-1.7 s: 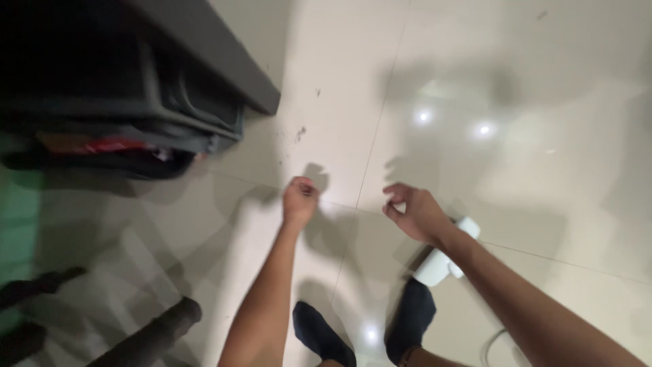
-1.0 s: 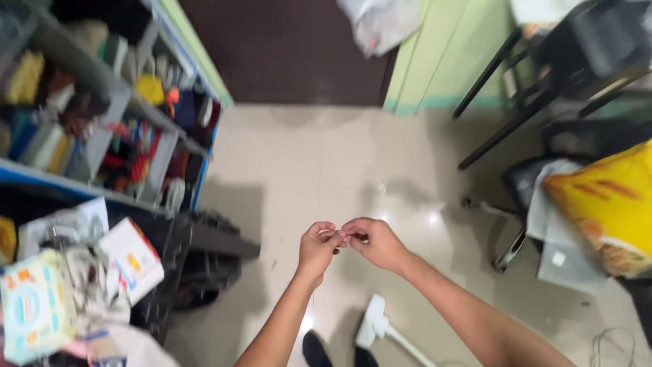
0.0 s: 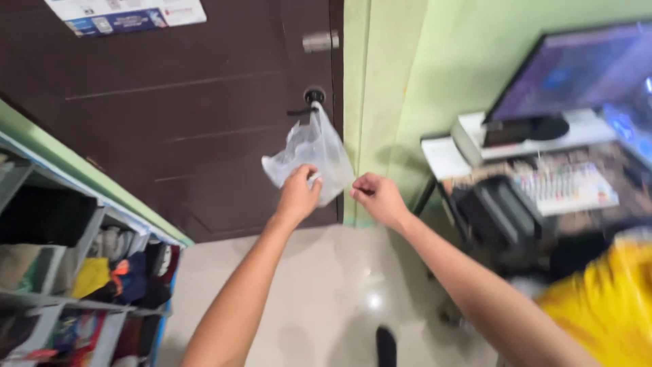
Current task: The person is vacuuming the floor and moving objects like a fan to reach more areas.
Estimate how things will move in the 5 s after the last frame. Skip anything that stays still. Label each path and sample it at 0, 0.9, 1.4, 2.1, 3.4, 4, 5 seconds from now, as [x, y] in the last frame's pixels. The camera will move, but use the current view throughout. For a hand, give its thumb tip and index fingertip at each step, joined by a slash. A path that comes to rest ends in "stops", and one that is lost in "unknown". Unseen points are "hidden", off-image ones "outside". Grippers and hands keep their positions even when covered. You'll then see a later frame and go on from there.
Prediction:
dark brown door: [204, 112] [216, 114] [200, 115] [213, 141] [327, 239] stops
left hand: [320, 184]/[316, 176] [314, 141]/[303, 142] [308, 177]/[297, 172] [312, 171]/[299, 168] unknown
right hand: [353, 197]/[359, 196] [363, 155]/[364, 153] [331, 135]/[335, 130] [373, 183]/[373, 179] [365, 254]/[358, 246] [367, 256]/[361, 252] [382, 237]/[383, 236]

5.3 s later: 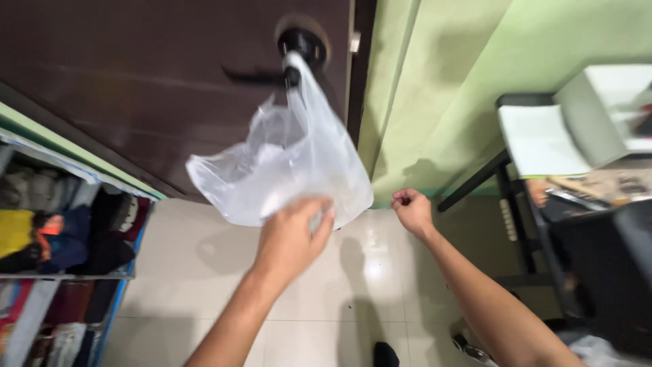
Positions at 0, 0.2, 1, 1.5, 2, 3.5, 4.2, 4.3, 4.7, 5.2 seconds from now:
dark brown door: [163, 82] [163, 82] outside outside outside hidden hidden hidden hidden hidden
left hand: [332, 216]/[329, 206] [322, 125]/[315, 102] [266, 165]/[241, 145] [279, 109]/[257, 98] [288, 57]/[266, 45] outside outside outside outside outside
right hand: [394, 202]/[395, 197] [395, 174]/[398, 170] [319, 83]/[325, 61] [344, 74]/[345, 65] [372, 85]/[374, 73] outside outside outside outside outside

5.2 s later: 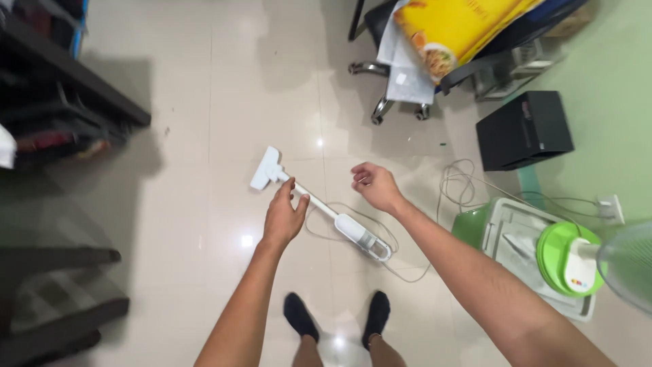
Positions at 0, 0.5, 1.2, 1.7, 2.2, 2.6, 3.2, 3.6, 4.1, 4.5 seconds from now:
white stick vacuum cleaner: [336, 217] [336, 217] [338, 211] [343, 220] [313, 233] [276, 216] [330, 261] [403, 335] [402, 330] [382, 298]
left hand: [307, 196]/[292, 179] [340, 210]/[329, 200] [347, 221]/[335, 213] [349, 255]/[334, 248] [335, 292]/[319, 281] [282, 301]/[265, 281] outside/[371, 354] outside outside/[417, 355] [414, 328]/[393, 311]
right hand: [353, 183]/[355, 181] [371, 215]/[372, 212] [372, 243]/[384, 229] [381, 252]/[388, 236] [383, 311]/[381, 267] outside/[379, 332] outside outside outside outside/[429, 346]

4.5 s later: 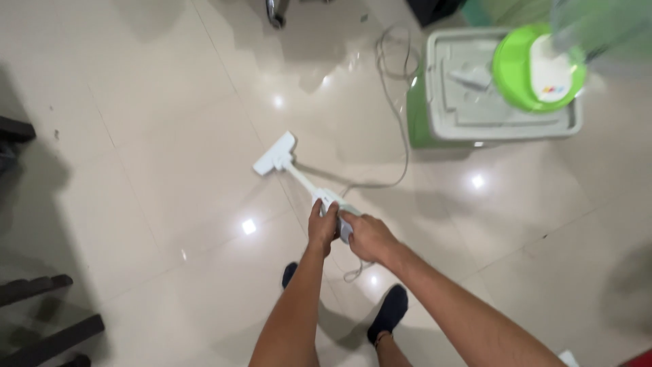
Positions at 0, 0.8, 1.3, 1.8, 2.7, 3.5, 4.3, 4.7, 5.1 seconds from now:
white stick vacuum cleaner: [321, 196] [279, 143] [248, 101] [208, 73] outside outside outside outside outside
left hand: [335, 204]/[320, 200] [307, 162]/[292, 160] [281, 123]/[269, 124] [242, 101]/[235, 104] [186, 32]/[187, 39] outside outside outside outside
right hand: [355, 237]/[343, 211] [313, 190]/[311, 165] [277, 138]/[280, 121] [231, 113]/[238, 95] [165, 34]/[178, 25] outside outside outside outside

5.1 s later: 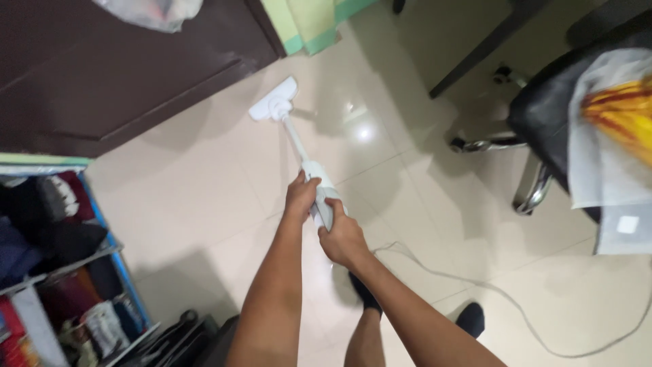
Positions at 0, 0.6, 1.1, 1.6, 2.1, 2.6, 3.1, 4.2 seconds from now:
white stick vacuum cleaner: [311, 169] [316, 176] [442, 252] [475, 232] [427, 167] [392, 130] [403, 170] [357, 185]
left hand: [318, 180]/[306, 169] [327, 189]/[301, 175] [456, 266]/[418, 234] [484, 237]/[450, 217] [436, 174]/[409, 162] [396, 138]/[375, 128] [404, 178]/[385, 160] [367, 190]/[347, 178]
right hand: [321, 228]/[330, 199] [330, 247]/[337, 215] [483, 341]/[484, 301] [521, 300]/[517, 265] [463, 227]/[461, 195] [412, 188]/[414, 155] [434, 231]/[441, 200] [385, 247]/[383, 214]

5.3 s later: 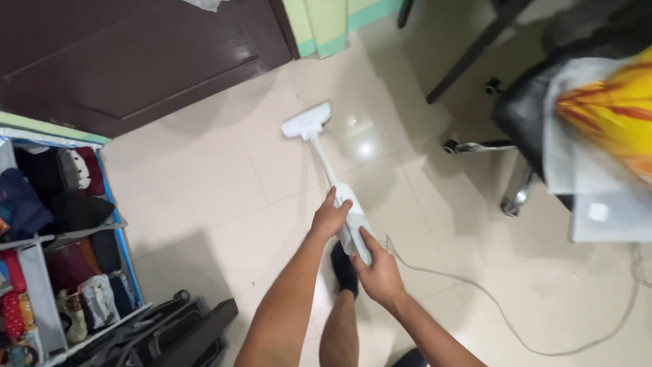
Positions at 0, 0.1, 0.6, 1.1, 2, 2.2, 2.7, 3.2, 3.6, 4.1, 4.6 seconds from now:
white stick vacuum cleaner: [340, 192] [344, 207] [328, 211] [304, 155] [315, 206] [313, 216] [293, 176] [284, 154] [300, 154] [380, 202] [375, 168]
left hand: [351, 202]/[332, 187] [353, 215]/[333, 201] [338, 215]/[323, 202] [314, 163]/[302, 154] [325, 212]/[310, 200] [322, 220]/[308, 209] [303, 182]/[292, 172] [293, 161]/[283, 152] [311, 159]/[295, 150] [385, 194]/[366, 184] [377, 169]/[362, 163]
right hand: [354, 255]/[362, 225] [360, 268]/[368, 239] [343, 265]/[348, 239] [317, 201]/[321, 177] [328, 262]/[335, 235] [324, 270]/[331, 243] [300, 225]/[308, 202] [291, 201]/[299, 178] [317, 202]/[324, 178] [416, 252]/[417, 222] [403, 209]/[398, 185]

